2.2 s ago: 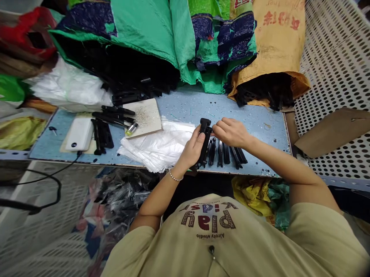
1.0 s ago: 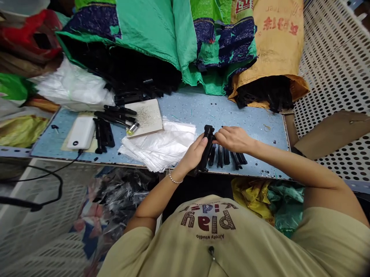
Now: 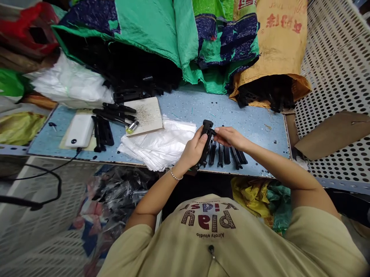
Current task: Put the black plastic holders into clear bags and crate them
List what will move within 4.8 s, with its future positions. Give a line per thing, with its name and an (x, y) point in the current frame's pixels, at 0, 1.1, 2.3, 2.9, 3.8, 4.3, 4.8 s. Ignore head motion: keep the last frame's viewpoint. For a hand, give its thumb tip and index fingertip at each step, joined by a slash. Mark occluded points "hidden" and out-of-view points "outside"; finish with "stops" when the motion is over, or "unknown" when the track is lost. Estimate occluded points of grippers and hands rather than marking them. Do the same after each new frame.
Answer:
black plastic holder: (205, 142) (203, 138) (215, 151) stops
black plastic holder: hidden hidden (253, 98) (214, 141) (205, 144) (202, 145) (214, 137)
right hand: (213, 127)/(216, 140) (202, 159)/(210, 160) (251, 107)/(253, 100) (228, 136)/(227, 131) (236, 101)/(238, 98) (218, 142)/(218, 131) (215, 147)/(214, 141)

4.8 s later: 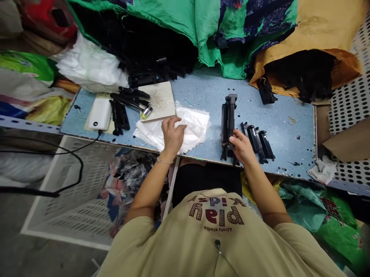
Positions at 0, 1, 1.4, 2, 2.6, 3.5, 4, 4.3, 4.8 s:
black plastic holder: (228, 142) (228, 142) (228, 142) (228, 142) (228, 142) (228, 142) (228, 142) (228, 142) (219, 139)
black plastic holder: (229, 127) (220, 119) (190, 112) (186, 112) (187, 125) (198, 139) (146, 184) hidden hidden
clear plastic bag: (182, 127) (187, 140) (169, 132) (181, 140) (184, 145) (195, 138) (144, 179) hidden hidden
left hand: (184, 129)/(185, 127) (175, 126)/(174, 130) (167, 118)/(165, 121) (179, 136)/(179, 134) (186, 138)/(185, 141) (196, 159)/(204, 150) (150, 185)/(154, 181) unknown
right hand: (229, 138)/(229, 132) (222, 134)/(216, 132) (196, 122)/(190, 126) (188, 119)/(186, 122) (194, 138)/(191, 135) (208, 145)/(205, 149) (199, 165)/(193, 159) (215, 152)/(211, 148) (221, 151)/(226, 139)

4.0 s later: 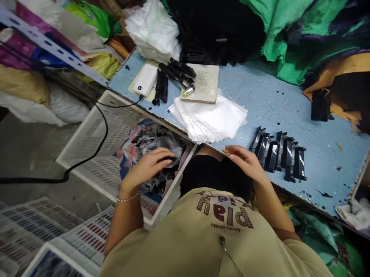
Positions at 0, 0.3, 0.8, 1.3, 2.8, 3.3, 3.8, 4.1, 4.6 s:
black plastic holder: (260, 145) (260, 145) (249, 139) (257, 112) (241, 125) hidden hidden hidden hidden
black plastic holder: (272, 155) (272, 155) (272, 155) (272, 155) (272, 155) (272, 155) (270, 151) (268, 147) (263, 108)
clear plastic bag: hidden hidden (224, 122) (224, 126) (235, 122) hidden hidden hidden hidden
clear plastic bag: hidden hidden hidden hidden hidden hidden hidden (226, 120) (226, 129)
right hand: (227, 157)/(222, 149) (245, 151)/(240, 146) (246, 152)/(254, 142) (257, 119)/(248, 121) (243, 132)/(236, 131) (247, 152)/(249, 141) (258, 162)/(274, 154) (260, 158)/(270, 151) (255, 115)/(246, 118)

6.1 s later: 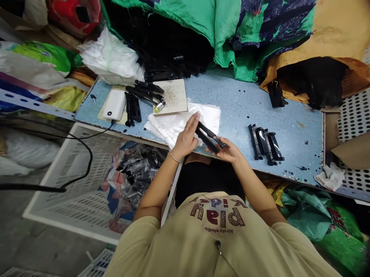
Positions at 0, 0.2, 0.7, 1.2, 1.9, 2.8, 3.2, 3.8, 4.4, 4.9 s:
black plastic holder: (209, 138) (210, 128) hidden hidden hidden hidden hidden hidden hidden hidden
black plastic holder: (258, 142) (258, 142) (258, 142) (249, 141) (236, 110) (232, 108) (225, 103) (215, 137) (163, 151) hidden
clear plastic bag: (206, 135) (209, 125) hidden hidden hidden hidden hidden hidden hidden hidden
clear plastic bag: hidden hidden hidden hidden (209, 127) (208, 127) (207, 128) (211, 136) (166, 148) hidden
left hand: (195, 136)/(200, 116) (206, 147)/(217, 131) unknown
right hand: (216, 138)/(209, 137) (217, 131)/(215, 124) (229, 150)/(226, 139) (249, 151)/(257, 146) (237, 121)/(233, 122) (231, 117)/(228, 119) (224, 111)/(222, 115) (224, 139)/(215, 147) (231, 153)/(226, 143) (266, 154)/(270, 153)

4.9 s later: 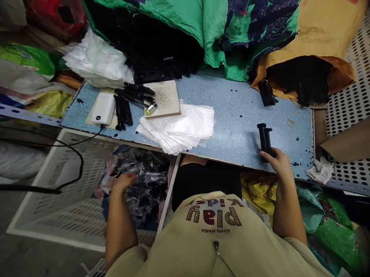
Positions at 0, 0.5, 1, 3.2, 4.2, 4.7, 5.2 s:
black plastic holder: (265, 140) (234, 119) (218, 103) hidden hidden hidden hidden
black plastic holder: (267, 93) (267, 93) (267, 93) (239, 112) (232, 133) (253, 140) (271, 132)
black plastic holder: hidden hidden hidden hidden hidden (300, 70) (251, 112)
left hand: (154, 165)/(147, 169) (202, 129)/(204, 132) (203, 130)/(202, 131) (202, 134)/(204, 133) (227, 129)/(229, 127) (245, 140)/(245, 130) (242, 106)/(245, 109)
right hand: (259, 152)/(263, 151) (233, 131)/(230, 131) (219, 112)/(216, 116) (241, 127)/(241, 125) (223, 160)/(226, 154) (279, 84)/(285, 77) (254, 114)/(243, 126)

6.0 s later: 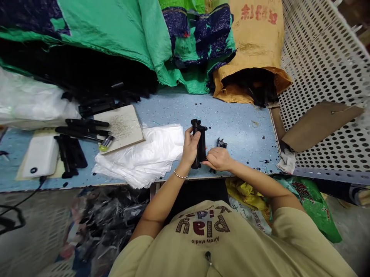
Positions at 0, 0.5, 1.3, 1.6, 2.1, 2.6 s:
black plastic holder: (198, 143) (210, 155) (215, 155) stops
black plastic holder: hidden hidden (198, 144) (191, 139) (204, 157) hidden
black plastic holder: hidden hidden (262, 100) (262, 100) (265, 97) (209, 146)
left hand: (197, 130)/(195, 129) (208, 145)/(204, 135) (199, 142)/(193, 127) (190, 137)/(183, 122) (201, 149)/(197, 139) (204, 139)/(214, 142)

